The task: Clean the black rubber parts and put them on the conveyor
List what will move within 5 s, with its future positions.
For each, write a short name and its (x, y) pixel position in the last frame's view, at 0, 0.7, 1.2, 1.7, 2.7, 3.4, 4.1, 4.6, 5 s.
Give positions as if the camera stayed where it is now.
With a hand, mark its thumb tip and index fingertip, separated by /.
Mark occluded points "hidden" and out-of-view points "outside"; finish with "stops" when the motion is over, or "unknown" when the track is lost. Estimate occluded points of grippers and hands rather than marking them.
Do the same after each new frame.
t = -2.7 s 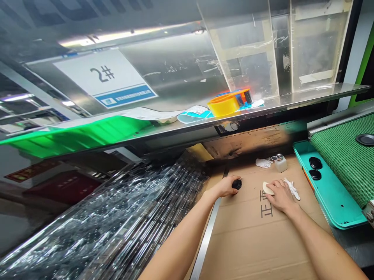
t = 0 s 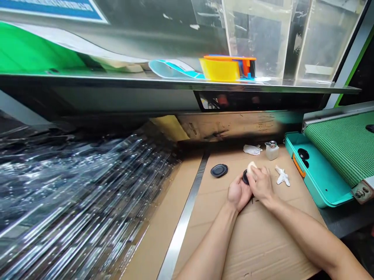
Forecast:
cream half-round sponge: (251, 167) (245, 182) (260, 166) (253, 182) (251, 173) (252, 174) (251, 175) (254, 172) (251, 171)
right hand: (246, 182)/(245, 173) (249, 181)/(246, 174) (257, 172)/(259, 162) (254, 177)/(253, 178) (253, 173)/(252, 170) (254, 172)/(255, 171) (255, 173)/(255, 171) (255, 171)/(258, 170) (250, 172)/(259, 168)

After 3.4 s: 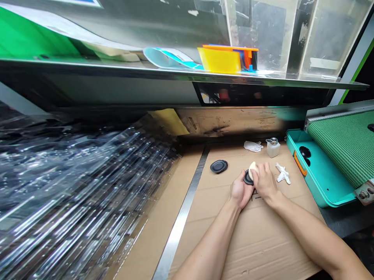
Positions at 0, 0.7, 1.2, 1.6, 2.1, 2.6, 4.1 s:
black round rubber part: (249, 177) (248, 175) (253, 175) (252, 176) (246, 173) (244, 173) (255, 185)
cream half-round sponge: (252, 170) (253, 170) (260, 166) (259, 165) (262, 167) (262, 187) (262, 187)
small white cloth: (283, 174) (283, 174) (283, 174) (283, 174) (283, 174) (279, 169) (260, 179)
left hand: (245, 169)/(254, 163) (247, 166)/(254, 164) (248, 165)/(255, 163) (248, 164)/(255, 164) (239, 163)/(244, 163) (239, 167)/(246, 162) (250, 168)/(262, 189)
right hand: (254, 168)/(256, 166) (256, 169)/(256, 167) (256, 167)/(259, 166) (251, 168)/(260, 164) (254, 167)/(261, 166) (277, 165)/(280, 162) (259, 176)/(260, 181)

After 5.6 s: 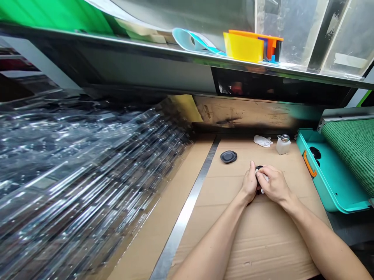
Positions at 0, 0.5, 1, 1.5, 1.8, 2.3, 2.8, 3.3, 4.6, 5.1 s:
black round rubber part: hidden (261, 173) (257, 173) (252, 170) (243, 166) (259, 167) (252, 168) (257, 167) hidden hidden
cream half-round sponge: (269, 184) (269, 184) (269, 184) (269, 184) (269, 185) (256, 172) (266, 167) hidden (268, 167) (269, 164)
small white cloth: (262, 180) (266, 172) (265, 185) (278, 170) (294, 177) stops
right hand: (261, 174)/(258, 178) (264, 174)/(260, 175) (260, 178)/(257, 181) (275, 169)/(273, 171) (266, 185)/(263, 177) (255, 176)/(254, 167) (263, 172)/(262, 166) (265, 174)/(264, 167) (268, 171)/(271, 169) unknown

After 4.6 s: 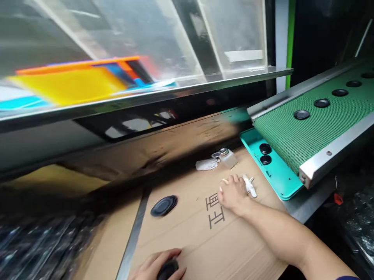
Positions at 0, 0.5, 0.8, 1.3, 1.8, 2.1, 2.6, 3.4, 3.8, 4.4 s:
black round rubber part: (302, 114) (299, 117) (290, 120) (204, 193) (211, 187) (213, 194) (214, 188) (215, 190) (214, 189) (220, 188)
cream half-round sponge: (224, 184) (223, 182) (222, 180) (221, 177) (205, 195) (209, 194) (212, 183) (216, 182) (215, 194) (222, 188)

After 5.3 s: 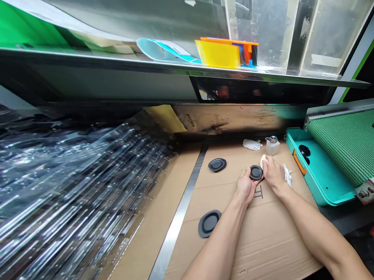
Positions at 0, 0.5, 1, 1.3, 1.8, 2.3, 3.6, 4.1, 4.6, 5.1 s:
black round rubber part: (255, 173) (253, 173) (256, 172) (246, 171) (246, 170) (248, 174) (261, 183) (261, 182) (256, 178) (258, 179)
cream half-round sponge: (264, 162) (254, 169) (265, 162) (261, 174) (252, 174) stops
small white cloth: (288, 174) (288, 174) (288, 174) (288, 174) (287, 174) (271, 170) (264, 186) (265, 187) (264, 180) (264, 186)
left hand: (250, 166)/(254, 164) (250, 167)/(256, 164) (249, 166)/(256, 164) (239, 164)/(248, 159) (240, 163)/(248, 160) (243, 168)/(254, 166) (256, 169)/(262, 182) (257, 170)/(262, 184) (250, 167)/(260, 173) (251, 169)/(259, 177)
right hand: (264, 164)/(264, 161) (258, 168)/(260, 164) (267, 162)/(268, 160) (270, 161)/(271, 162) (283, 174)/(285, 169) (269, 164)/(269, 167) (261, 172)/(262, 177) (262, 173)/(263, 178) (264, 169)/(265, 175) (261, 172)/(260, 176)

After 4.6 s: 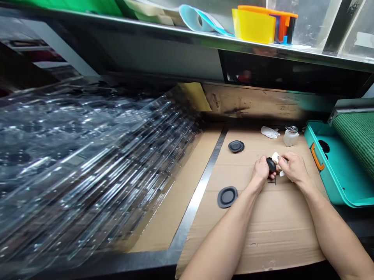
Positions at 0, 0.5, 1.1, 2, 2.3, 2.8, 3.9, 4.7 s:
black round rubber part: (271, 166) (272, 167) (269, 165) (265, 162) (270, 165) (275, 169) (282, 163) (219, 191)
cream half-round sponge: (276, 158) (276, 158) (276, 158) (276, 158) (276, 158) (276, 158) hidden (290, 160)
small white cloth: (280, 169) (279, 175) (285, 171) (293, 166) (282, 161) (284, 175) hidden (300, 167)
left hand: (266, 155)/(275, 162) (267, 156)/(274, 165) (274, 158)/(278, 172) (261, 157)/(273, 157) (264, 156)/(275, 160) (269, 158)/(278, 166) (290, 170)/(278, 150) (227, 178)/(221, 184)
right hand: (281, 159)/(280, 165) (277, 161)/(275, 165) (278, 162)/(279, 167) (296, 154)/(295, 157) (281, 157)/(277, 157) (283, 161)/(284, 165) (293, 158)/(292, 157) (273, 166)/(273, 163)

